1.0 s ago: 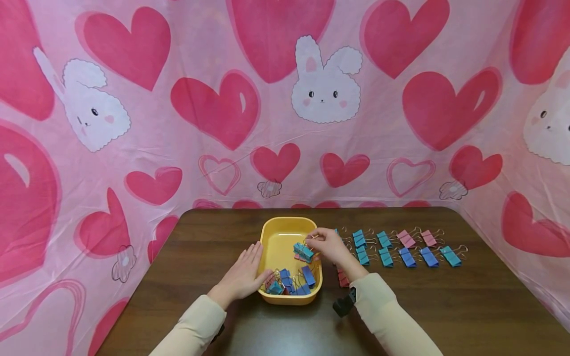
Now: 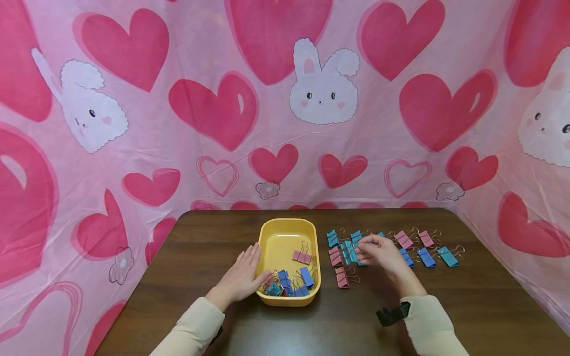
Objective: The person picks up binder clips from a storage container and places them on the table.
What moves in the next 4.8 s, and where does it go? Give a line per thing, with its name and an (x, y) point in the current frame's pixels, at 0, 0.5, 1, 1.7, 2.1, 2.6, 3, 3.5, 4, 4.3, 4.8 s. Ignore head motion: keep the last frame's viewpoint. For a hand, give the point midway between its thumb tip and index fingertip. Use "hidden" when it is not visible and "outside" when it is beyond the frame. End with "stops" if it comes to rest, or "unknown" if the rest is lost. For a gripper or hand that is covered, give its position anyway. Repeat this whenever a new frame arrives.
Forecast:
teal binder clip: (349, 252) (365, 269) (366, 277) stops
right hand: (360, 247) (376, 264) (377, 274) (381, 277) (385, 279) (391, 265) (384, 246) (349, 238) (312, 248) (294, 259) (280, 271)

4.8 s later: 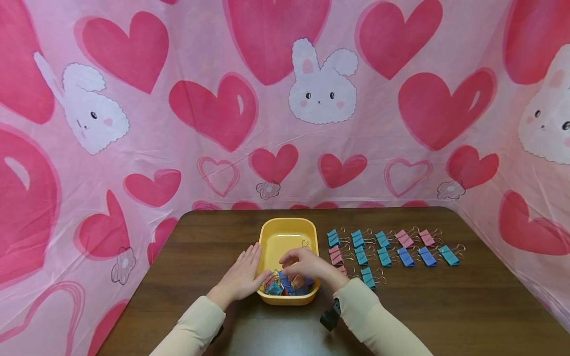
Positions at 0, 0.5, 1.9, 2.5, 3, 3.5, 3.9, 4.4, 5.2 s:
blue binder clip: (285, 279) (286, 281) (298, 281) (304, 268) (321, 254) (347, 246) (366, 252) (381, 255) (394, 270)
right hand: (280, 271) (279, 275) (289, 271) (299, 259) (326, 246) (352, 238) (366, 239) (381, 243) (403, 267)

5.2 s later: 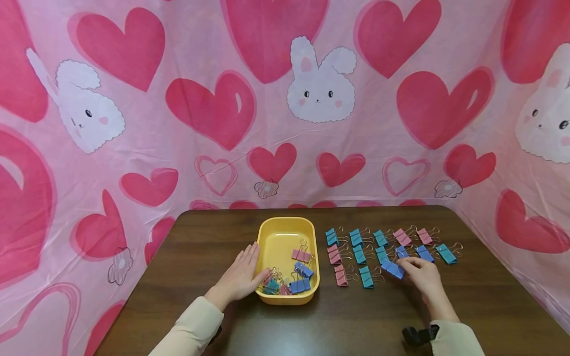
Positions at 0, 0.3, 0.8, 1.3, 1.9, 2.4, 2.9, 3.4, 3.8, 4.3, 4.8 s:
pink binder clip: (268, 281) (268, 281) (268, 281) (268, 281) (268, 281) (268, 281) (268, 281) (268, 281) (268, 281) (267, 280) (271, 266)
right hand: (401, 265) (401, 272) (402, 277) (414, 266) (394, 229) (349, 220) (310, 234) (285, 252) (275, 261) (268, 273) (271, 267)

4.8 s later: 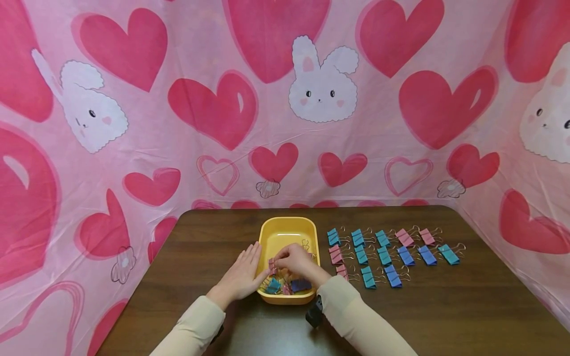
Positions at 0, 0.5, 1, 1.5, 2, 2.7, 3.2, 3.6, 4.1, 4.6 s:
pink binder clip: (273, 266) (281, 254) (297, 244) (320, 238) (353, 236) (394, 248) (415, 262) (417, 272) stops
right hand: (273, 267) (284, 251) (303, 240) (330, 232) (365, 229) (408, 241) (429, 254) (429, 267) (433, 266) (438, 246)

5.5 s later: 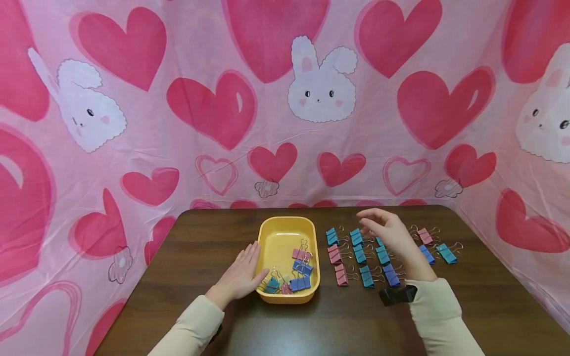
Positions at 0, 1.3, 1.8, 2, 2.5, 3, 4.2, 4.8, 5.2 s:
yellow binder clip: (280, 283) (280, 283) (280, 283) (280, 281) (278, 268) (286, 256) (341, 236) (381, 236) (410, 247)
right hand: (361, 219) (277, 264) (274, 274) (275, 275) (279, 262) (288, 250) (351, 226) (396, 228) (427, 240)

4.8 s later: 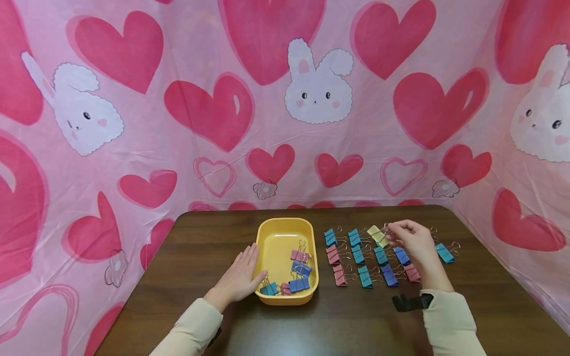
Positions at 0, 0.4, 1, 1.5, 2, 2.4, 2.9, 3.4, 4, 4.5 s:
yellow binder clip: (379, 236) (407, 247) (435, 266) (436, 272) stops
right hand: (393, 228) (424, 239) (451, 258) (451, 265) (453, 265) (457, 251) (420, 219) (364, 215) (305, 241) (280, 258)

